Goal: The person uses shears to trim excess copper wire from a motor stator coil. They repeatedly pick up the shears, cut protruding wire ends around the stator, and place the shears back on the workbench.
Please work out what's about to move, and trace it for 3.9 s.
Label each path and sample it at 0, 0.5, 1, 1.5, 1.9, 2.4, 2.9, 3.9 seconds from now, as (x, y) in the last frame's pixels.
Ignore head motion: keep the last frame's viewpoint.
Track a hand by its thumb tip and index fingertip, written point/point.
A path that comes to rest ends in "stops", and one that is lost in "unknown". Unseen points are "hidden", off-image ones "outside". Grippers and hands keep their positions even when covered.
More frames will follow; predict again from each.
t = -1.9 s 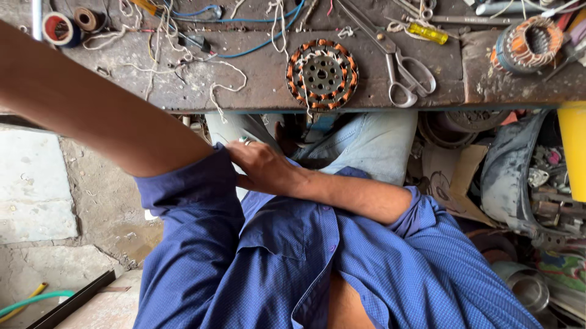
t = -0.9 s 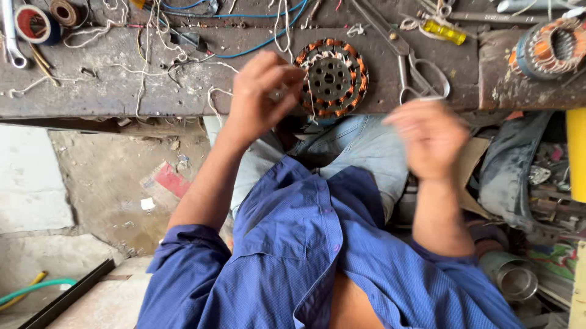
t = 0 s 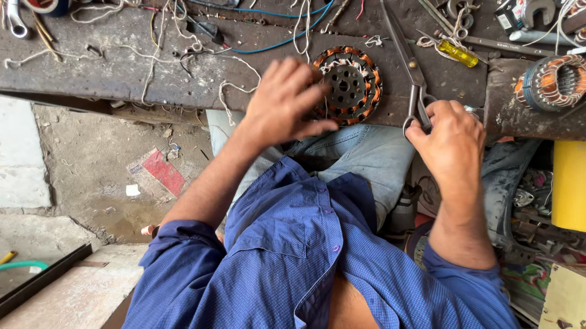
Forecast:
large metal shears: (414, 70) (445, 101) (392, 135) (380, 104) (388, 96) (379, 103) (383, 109) (358, 149)
flat round stator with copper coils: (345, 85) (340, 86) (343, 87) (345, 82) (350, 77) (355, 72) (361, 78) (353, 67)
left hand: (333, 127)/(324, 86) (320, 123)/(327, 108) (326, 54)/(309, 43) (333, 38)/(313, 48) (341, 35)/(320, 43) (344, 36)/(336, 29) (348, 56)/(341, 39) (333, 52)/(323, 12)
right hand: (412, 123)/(429, 111) (437, 159)/(438, 144) (408, 188)/(407, 174) (378, 173)/(355, 132) (387, 161)/(357, 127) (376, 169)/(354, 130) (402, 175)/(359, 144) (406, 197)/(366, 186)

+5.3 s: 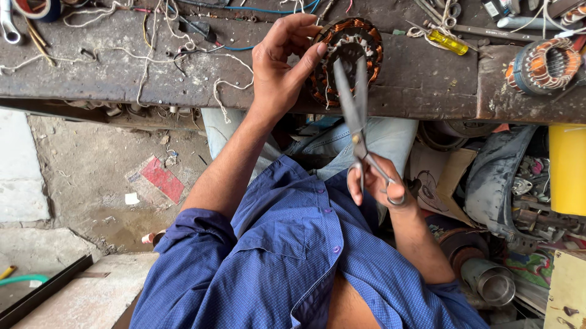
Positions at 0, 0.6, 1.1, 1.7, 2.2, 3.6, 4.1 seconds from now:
large metal shears: (358, 140) (356, 144) (359, 147) (357, 146) (352, 141) (378, 135) (365, 128)
left hand: (324, 48)/(315, 18) (329, 53)/(321, 23) (328, 56)/(319, 23) (330, 55)/(320, 23) (329, 53)/(321, 26) (324, 50)/(316, 24) (322, 45)/(319, 33)
right hand: (404, 184)/(360, 172) (414, 187)/(362, 181) (419, 189)/(365, 184) (409, 195)/(363, 181) (395, 192)/(357, 176) (385, 197)/(395, 161) (395, 185)/(377, 156)

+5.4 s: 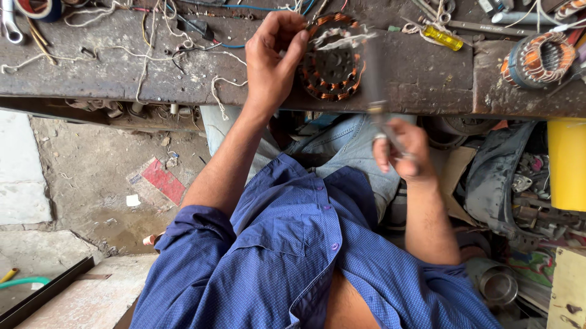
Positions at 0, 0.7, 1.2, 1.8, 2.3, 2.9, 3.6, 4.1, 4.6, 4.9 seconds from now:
large metal shears: (377, 110) (371, 125) (361, 124) (375, 120) (375, 105) (370, 103) stops
flat round stator with copper coils: (333, 58) (323, 73) (318, 71) (323, 71) stops
left hand: (304, 34)/(301, 24) (303, 78)/(305, 63) (299, 60)/(294, 52) (295, 70)/(291, 62) (295, 64)/(290, 57) (292, 64)/(291, 55) (299, 65)/(292, 60) (299, 66)/(293, 60) (299, 67)/(295, 61) (293, 67)/(292, 59)
right hand: (418, 164)/(387, 133) (400, 184)/(373, 159) (381, 182)/(362, 160) (370, 170)/(390, 147) (376, 158)/(404, 128) (377, 153)/(399, 124) (380, 149)/(401, 126) (384, 148)/(404, 122) (381, 144)/(399, 124) (380, 143)/(399, 123)

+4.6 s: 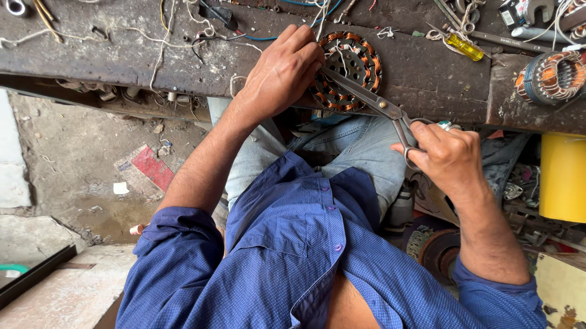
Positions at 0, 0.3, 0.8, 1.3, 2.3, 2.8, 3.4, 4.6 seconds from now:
large metal shears: (384, 105) (385, 104) (431, 75) (425, 62) (413, 67) stops
left hand: (321, 65)/(318, 58) (315, 65)/(315, 56) (326, 89)/(326, 75) (312, 68)/(308, 63) (311, 66)/(308, 59) (313, 70)/(314, 62) (317, 64)/(318, 54) (294, 22)/outside
right hand: (394, 149)/(415, 130) (392, 148)/(414, 130) (419, 120)/(436, 109) (449, 100)/(456, 81) (473, 101)/(474, 90) (475, 103)/(475, 92) (475, 102)/(474, 91) (453, 113)/(456, 105)

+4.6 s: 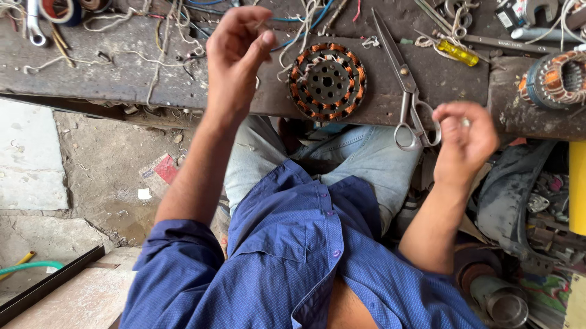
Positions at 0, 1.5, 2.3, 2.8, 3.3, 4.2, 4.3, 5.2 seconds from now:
large metal shears: (406, 76) (402, 70) (398, 69) (397, 69) (397, 69) (402, 86) (407, 87) (417, 88)
left hand: (276, 37)/(268, 16) (297, 84)/(297, 72) (297, 84)/(294, 76) (291, 75)/(289, 71) (298, 81)/(300, 71) (301, 73)/(300, 70) (301, 73)/(300, 68) (336, 145)/(339, 138)
right hand: (444, 119)/(449, 110) (391, 121)/(412, 113) (389, 113)/(408, 111) (389, 115)/(404, 111) (387, 114)/(404, 112) (394, 143)/(414, 126) (392, 142)/(412, 127) (390, 137)/(412, 125)

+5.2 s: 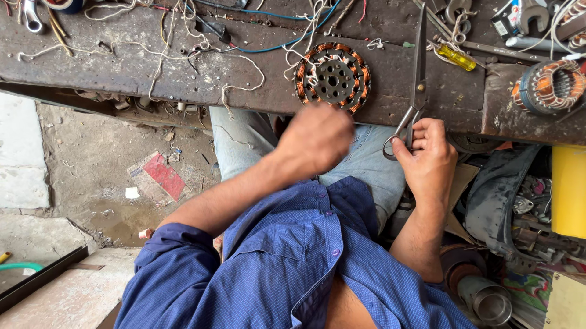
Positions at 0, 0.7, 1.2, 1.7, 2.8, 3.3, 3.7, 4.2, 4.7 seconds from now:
large metal shears: (419, 91) (423, 92) (424, 90) (400, 137) (338, 142) (330, 149) (321, 133) (317, 113) (438, 104)
left hand: (341, 145)/(344, 137) (302, 61)/(298, 58) (306, 73)/(303, 68) (307, 80)/(303, 71) (294, 84)/(298, 62) (274, 56)/(270, 38) (286, 80)/(284, 66) (267, 110)/(263, 105) (265, 97)/(260, 85)
right hand: (393, 139)/(414, 127) (392, 137)/(411, 131) (392, 134)/(425, 123) (443, 182)/(385, 171) (393, 180)/(340, 176) (389, 190)/(333, 189) (371, 169)/(321, 174) (356, 150)/(313, 156) (461, 162)/(405, 147)

